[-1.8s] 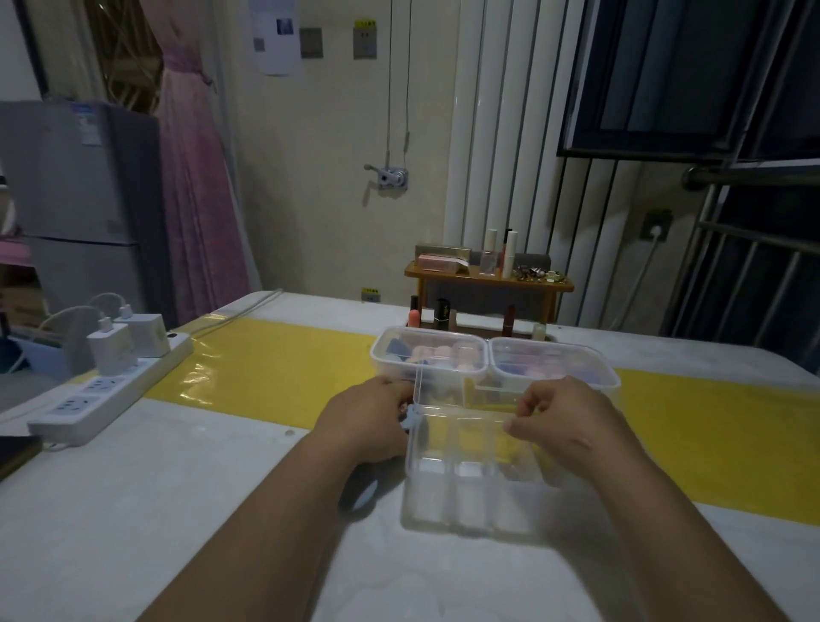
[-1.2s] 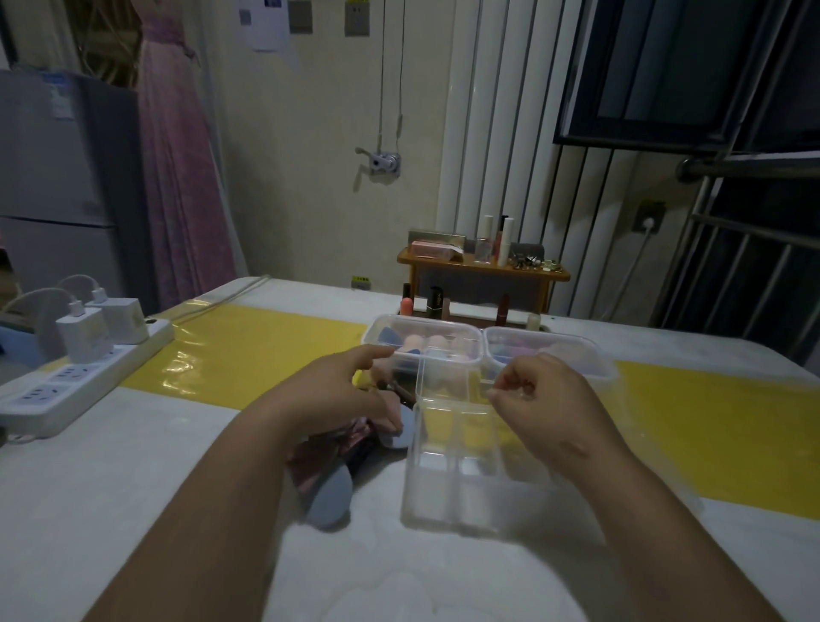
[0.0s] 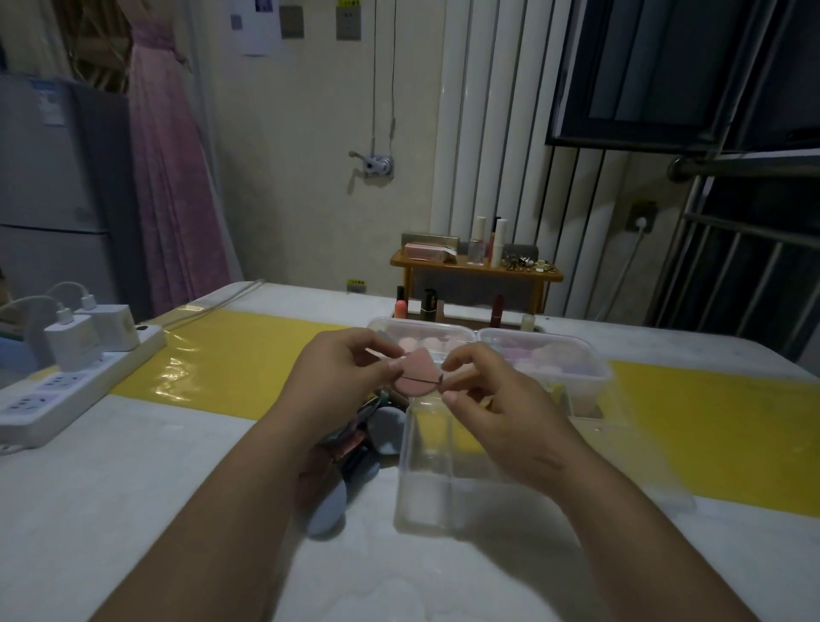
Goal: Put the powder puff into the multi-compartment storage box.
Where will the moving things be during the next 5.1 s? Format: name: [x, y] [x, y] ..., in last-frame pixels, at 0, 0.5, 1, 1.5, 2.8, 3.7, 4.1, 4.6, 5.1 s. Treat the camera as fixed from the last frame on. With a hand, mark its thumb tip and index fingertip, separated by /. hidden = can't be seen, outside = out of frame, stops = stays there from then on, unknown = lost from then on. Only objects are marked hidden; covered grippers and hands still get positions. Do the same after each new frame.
pink powder puff: [416, 373] [441, 390] [428, 446] [428, 438] [417, 456] stops
light blue powder puff: [387, 430] [387, 430] [387, 430] [387, 430] [390, 440] [398, 381] [416, 376] [431, 381] [437, 432]
left hand: [403, 362]/[403, 356] [409, 391]/[410, 396] [410, 408]/[418, 402] [382, 381]/[392, 379] [392, 415]/[395, 406] [383, 368]/[386, 365] [399, 363]/[397, 359] [398, 363]/[402, 359] [385, 366]/[393, 366]
right hand: [443, 387]/[438, 371] [449, 390]/[444, 380] [434, 420]/[415, 423] [437, 413]/[431, 407] [433, 394]/[420, 393] [442, 384]/[427, 366] [446, 375]/[440, 371] [454, 374]/[444, 370] [447, 412]/[436, 413]

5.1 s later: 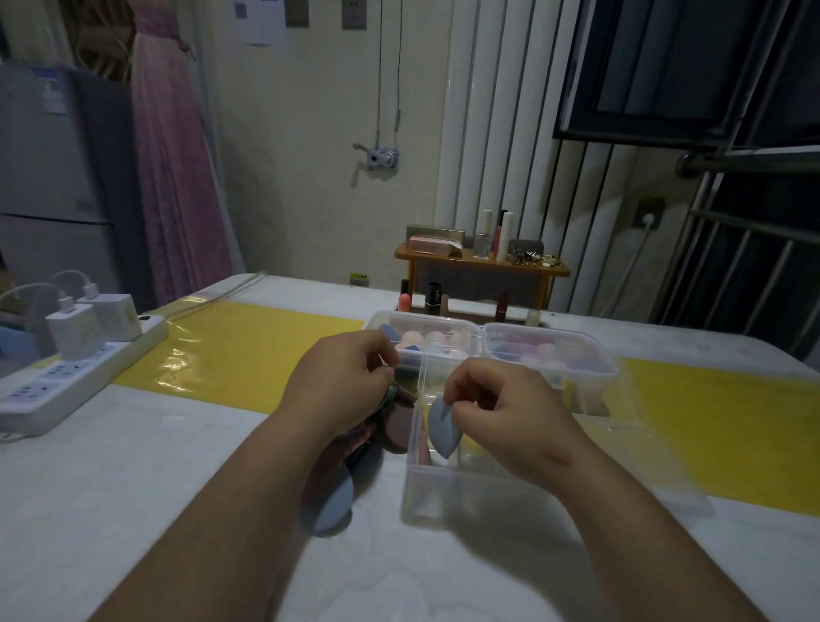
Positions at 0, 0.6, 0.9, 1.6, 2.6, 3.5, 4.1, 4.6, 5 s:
light blue powder puff: [443, 426] [433, 449] stops
mauve powder puff with teal ribbon: [398, 422] [398, 422] [398, 422] [398, 424] [422, 346] [450, 409] [444, 446] [446, 450] [445, 453]
left hand: [390, 359]/[398, 359] [384, 362]/[402, 361] [378, 363]/[395, 359] [373, 394]/[405, 391] [401, 354]/[405, 343] [384, 368]/[401, 356] [375, 371]/[396, 358] [367, 372]/[389, 360] [361, 375]/[384, 372]
right hand: [454, 406]/[442, 407] [431, 417]/[413, 415] [452, 395]/[427, 392] [450, 393]/[427, 390] [461, 368]/[447, 347] [460, 383]/[451, 385] [444, 419]/[434, 423] [441, 425]/[430, 431] [429, 431]/[422, 429]

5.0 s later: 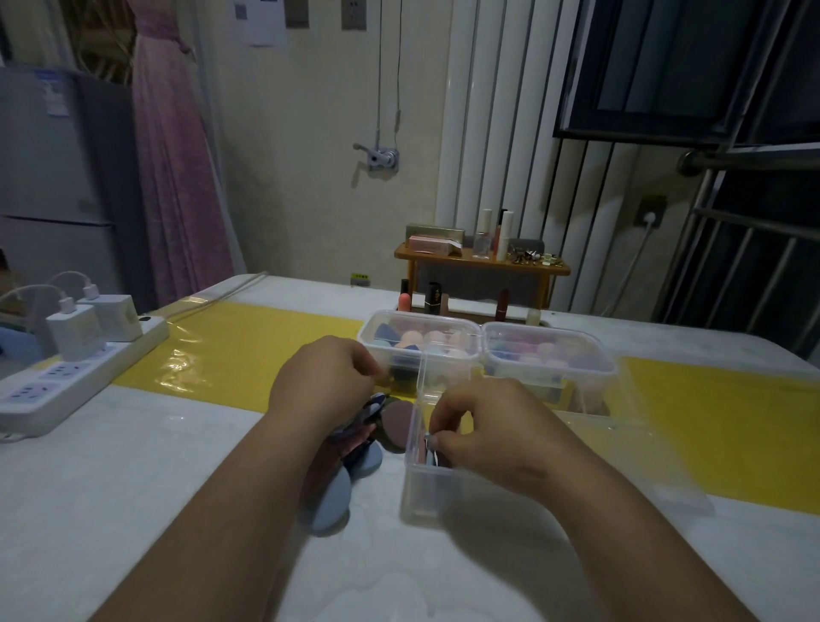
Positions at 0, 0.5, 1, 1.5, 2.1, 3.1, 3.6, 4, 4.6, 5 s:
blue powder puff with dark ribbon: hidden hidden [383, 389] [386, 372] [432, 365] [477, 448] [466, 450] stops
mauve powder puff with dark ribbon: [398, 423] [398, 423] [398, 423] [398, 423] [398, 423] [398, 423] [398, 423] [398, 423] [401, 426] [398, 386]
left hand: [360, 375]/[383, 372] [394, 395]/[374, 398] [385, 352]/[371, 359] [381, 336]/[377, 336] [406, 346]/[406, 340] [392, 359]/[394, 358] [388, 363]/[397, 363] [391, 390]/[396, 386] [403, 395]/[392, 402] [383, 369]/[386, 373]
right hand: [428, 431]/[421, 429] [449, 388]/[437, 389] [466, 372]/[454, 372] [463, 374]/[453, 370] [461, 365]/[446, 362] [473, 416]/[460, 422] [467, 420]/[455, 422] [466, 416]/[458, 416] [474, 384]/[460, 389] [472, 381]/[460, 388]

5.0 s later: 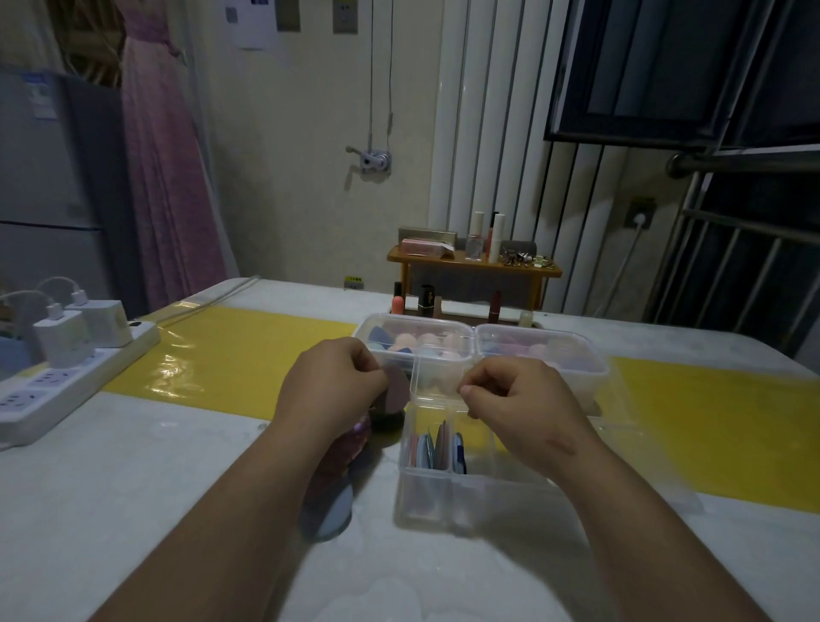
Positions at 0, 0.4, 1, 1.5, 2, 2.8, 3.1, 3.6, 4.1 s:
mauve powder puff with dark ribbon: [391, 390] [391, 356] [421, 358] [451, 372] [481, 421] [467, 454] stops
left hand: [376, 373]/[379, 377] [379, 346]/[377, 344] [401, 352]/[389, 355] [406, 350]/[405, 363] [397, 347]/[394, 364] [389, 353]/[388, 365] [360, 384]/[385, 376] [385, 409]/[382, 419] [373, 366]/[383, 367]
right hand: [465, 384]/[453, 391] [466, 380]/[455, 387] [457, 370]/[443, 335] [474, 356]/[460, 352] [484, 396]/[475, 400] [462, 427]/[448, 421] [460, 411]/[447, 413] [460, 405]/[444, 406] [460, 392]/[447, 392]

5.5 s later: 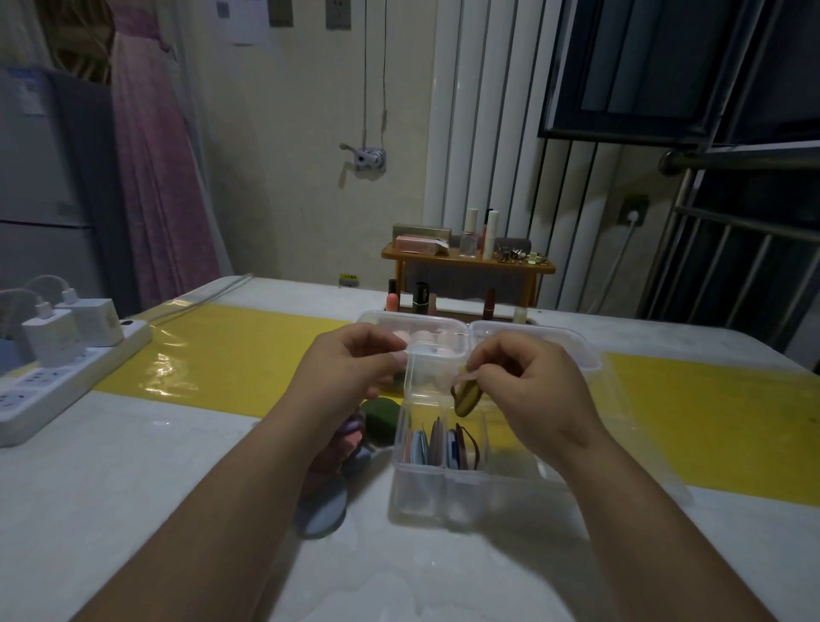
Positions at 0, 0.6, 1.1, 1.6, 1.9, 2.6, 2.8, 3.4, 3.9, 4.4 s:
mustard brown powder puff: [468, 396] [479, 440] [477, 452] [477, 454] [474, 444] stops
green powder puff with black ribbon: [381, 418] [381, 418] [381, 418] [381, 418] [381, 418] [382, 401] [378, 386] [379, 355] [405, 346] [432, 346]
left hand: [403, 356]/[405, 347] [392, 353]/[396, 351] [386, 350]/[390, 349] [372, 377]/[384, 372] [400, 430]/[385, 408] [369, 395]/[370, 394] [370, 380]/[371, 382] [359, 333]/[362, 336] [380, 339]/[390, 341] [401, 348]/[413, 349]
right hand: [472, 367]/[463, 372] [466, 396]/[460, 409] [456, 416]/[453, 419] [462, 416]/[453, 419] [468, 400]/[453, 399] [474, 383]/[454, 379] [473, 383]/[454, 378] [470, 379]/[453, 374] [473, 368]/[457, 361] [464, 361]/[443, 334]

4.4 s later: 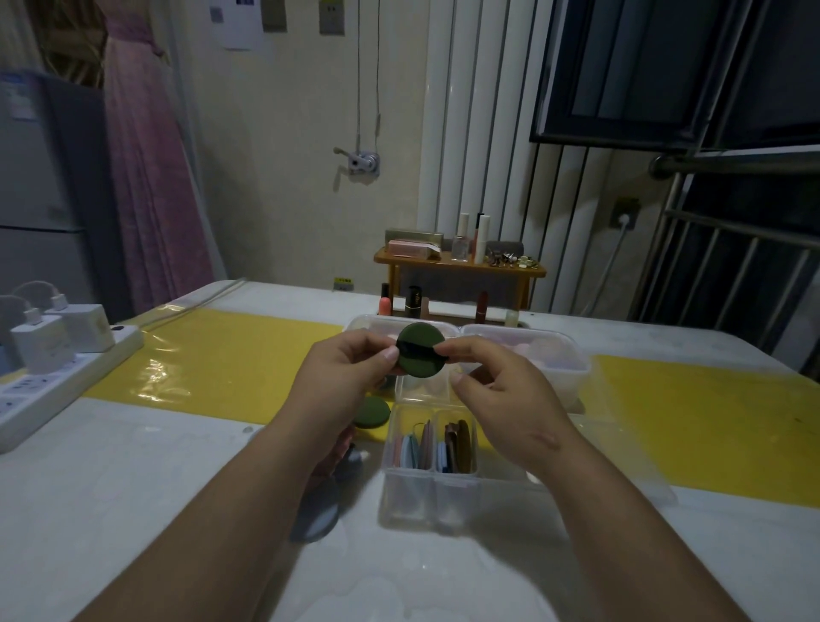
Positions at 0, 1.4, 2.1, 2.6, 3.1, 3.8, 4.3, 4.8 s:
green powder puff with black ribbon: [420, 350] [485, 455] stops
green powder puff with black ribbon: [372, 412] [372, 412] [372, 412] [376, 410] [374, 375] [397, 361] [425, 367] [493, 397]
left hand: [391, 353]/[403, 354] [392, 369]/[394, 373] [382, 400]/[376, 390] [367, 398]/[365, 404] [355, 356]/[364, 357] [368, 342]/[383, 342] [401, 351]/[412, 346] [412, 384]/[414, 370]
right hand: [453, 365]/[432, 338] [473, 422]/[470, 423] [471, 396]/[461, 402] [463, 395]/[456, 404] [460, 386]/[457, 398] [462, 376]/[454, 375] [451, 371]/[432, 351] [500, 362]/[492, 379]

